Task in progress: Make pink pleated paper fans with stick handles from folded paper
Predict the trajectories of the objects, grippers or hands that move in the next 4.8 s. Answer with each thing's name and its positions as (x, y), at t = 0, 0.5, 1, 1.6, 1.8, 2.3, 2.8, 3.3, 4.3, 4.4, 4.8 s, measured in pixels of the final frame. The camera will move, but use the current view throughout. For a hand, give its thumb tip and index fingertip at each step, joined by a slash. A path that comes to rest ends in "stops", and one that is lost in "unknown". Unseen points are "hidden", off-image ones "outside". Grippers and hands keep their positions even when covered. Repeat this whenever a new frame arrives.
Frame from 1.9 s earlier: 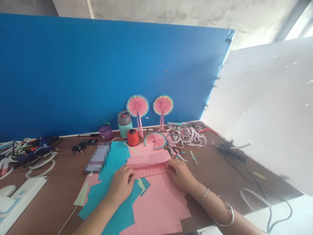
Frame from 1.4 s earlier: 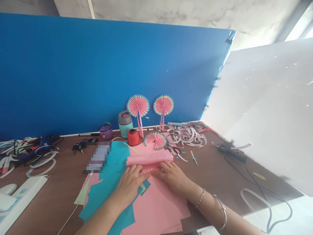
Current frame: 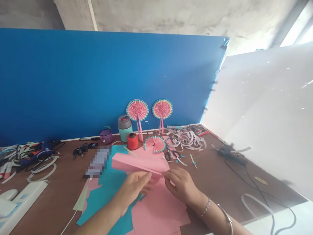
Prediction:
pink paper sheet with writing: (140, 166) (144, 143) (132, 138) (118, 143) (122, 147) (126, 149) (118, 142) (122, 142) (125, 143) stops
black-handled scissors: (174, 157) (170, 151) (168, 146) (171, 143) (153, 156) (154, 161) (154, 168) stops
left hand: (150, 173)/(155, 177) (144, 162)/(146, 165) (132, 155)/(135, 154) (129, 155)/(127, 147) (132, 157)/(131, 149) (137, 159)/(136, 151) (125, 151)/(124, 145) (128, 152)/(127, 147) (130, 153)/(130, 149) stops
right hand: (169, 176)/(163, 177) (175, 156)/(172, 158) (173, 151)/(171, 148) (165, 145)/(166, 143) (147, 162)/(151, 155) (147, 162)/(151, 155) (153, 176)/(153, 171) (154, 176)/(153, 173) stops

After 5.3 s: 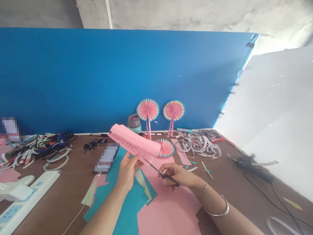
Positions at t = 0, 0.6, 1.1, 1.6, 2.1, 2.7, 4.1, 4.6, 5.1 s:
pink paper sheet with writing: (135, 143) (135, 143) (137, 144) (139, 144) (142, 144) (144, 146) (148, 148) stops
left hand: (140, 154)/(139, 149) (140, 154)/(139, 150) (141, 155)/(141, 150) (143, 155)/(143, 151) (145, 156)/(145, 153) (147, 158)/(148, 153) (150, 159)/(150, 155) (152, 160)/(151, 156) (152, 161)/(152, 156)
right hand: (162, 183)/(160, 178) (162, 184)/(160, 178) (161, 184)/(160, 177) (161, 185)/(160, 178) (160, 185)/(160, 178) (159, 184)/(159, 177) (157, 182)/(156, 180) (156, 184)/(161, 183) (156, 185)/(162, 184)

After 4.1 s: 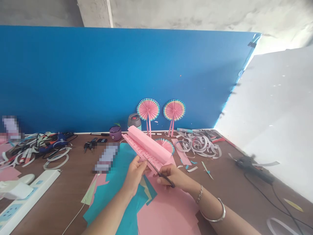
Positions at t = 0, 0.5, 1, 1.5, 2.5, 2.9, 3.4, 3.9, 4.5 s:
pink paper sheet with writing: (148, 148) (149, 148) (150, 149) (149, 147) (140, 148) (142, 149) (138, 143) (137, 142) (143, 147)
black-handled scissors: (160, 174) (160, 174) (160, 174) (160, 174) (166, 160) (167, 161) (161, 174) (164, 176) (161, 176)
left hand: (150, 159)/(151, 154) (152, 160)/(151, 156) (152, 161)/(152, 156) (151, 160)/(151, 154) (150, 160)/(150, 156) (139, 154)/(139, 157) (135, 151)/(132, 148) (134, 151)/(132, 146) (143, 156)/(142, 152)
right hand: (157, 181)/(156, 180) (156, 184)/(161, 183) (156, 184)/(163, 183) (155, 184)/(159, 179) (156, 165)/(160, 161) (157, 164)/(162, 161) (161, 183)/(158, 180) (164, 187)/(159, 184) (158, 192)/(163, 183)

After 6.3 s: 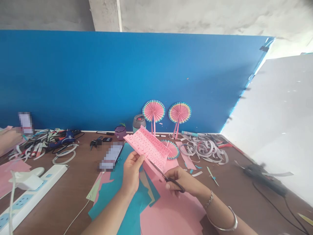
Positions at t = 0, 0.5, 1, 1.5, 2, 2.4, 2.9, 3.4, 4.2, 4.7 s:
pink paper sheet with writing: (147, 148) (149, 146) (154, 148) (154, 148) (154, 148) (156, 148) (158, 147) (158, 147) (157, 150) (157, 154)
left hand: (144, 155)/(143, 151) (148, 156)/(146, 153) (153, 160)/(150, 161) (151, 159)/(149, 165) (150, 158)/(150, 164) (153, 161)/(152, 167) (155, 163)/(153, 169) (155, 163)/(153, 169) (151, 159)/(149, 164) (144, 155)/(143, 159)
right hand: (165, 188)/(164, 186) (165, 188)/(168, 178) (160, 186)/(163, 176) (159, 186)/(163, 176) (159, 187)/(164, 176) (159, 186)/(163, 175) (159, 185)/(162, 175) (158, 183)/(162, 175) (160, 185)/(165, 186) (161, 189)/(165, 189)

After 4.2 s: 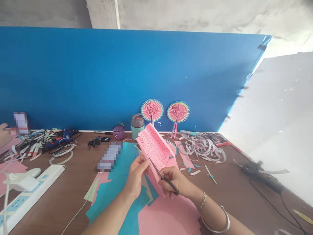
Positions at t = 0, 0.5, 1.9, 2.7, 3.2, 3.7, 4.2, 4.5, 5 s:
pink paper sheet with writing: (156, 149) (155, 153) (159, 150) (159, 150) (159, 150) (160, 148) (162, 155) (161, 157) (159, 160)
black-handled scissors: (162, 178) (162, 180) (156, 174) (157, 174) (158, 173) (158, 172) (159, 174) (161, 176) (160, 180)
narrow folded pink paper strip: hidden hidden (152, 180) (153, 179) (155, 179) (155, 181) (155, 178) (155, 178) (142, 171)
left hand: (149, 158)/(147, 163) (142, 154)/(141, 158) (149, 158)/(148, 165) (149, 158)/(148, 164) (151, 160)/(149, 166) (153, 161)/(150, 167) (149, 158)/(147, 164) (143, 155)/(142, 162) (130, 150)/(129, 154)
right hand: (158, 184)/(163, 185) (159, 188)/(163, 188) (150, 182)/(156, 181) (151, 182)/(157, 180) (151, 183)/(157, 179) (152, 182)/(156, 176) (154, 181)/(158, 181) (162, 185)/(164, 186) (171, 188)/(163, 181)

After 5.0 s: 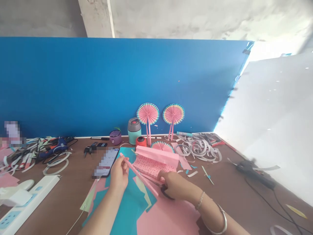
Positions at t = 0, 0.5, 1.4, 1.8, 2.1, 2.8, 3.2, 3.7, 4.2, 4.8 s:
pink paper sheet with writing: (156, 163) (156, 163) (198, 136) (211, 151) stops
black-handled scissors: (157, 183) (152, 198) stops
narrow folded pink paper strip: (139, 176) (139, 184) (157, 183) (163, 186) (168, 187) (185, 181) (180, 190) (179, 193) stops
thin white tape roll: hidden hidden (182, 150) (182, 150) (182, 150) (182, 150) (182, 150) (182, 149) (177, 147) (171, 149)
left hand: (126, 155)/(125, 159) (128, 154)/(126, 157) (138, 160)/(136, 161) (150, 166)/(148, 171) (149, 166)/(149, 174) (151, 170)/(152, 164) (161, 154)/(167, 152) (165, 153)/(169, 150) (169, 156)/(175, 149) (164, 153)/(165, 156)
right hand: (168, 192)/(161, 185) (158, 212)/(152, 196) (196, 148)/(206, 141) (151, 174)/(154, 179) (153, 176)/(159, 179) (170, 157)/(171, 162) (168, 163)/(170, 170) (181, 154)/(176, 152) (174, 153)/(172, 152) (170, 158)/(168, 159)

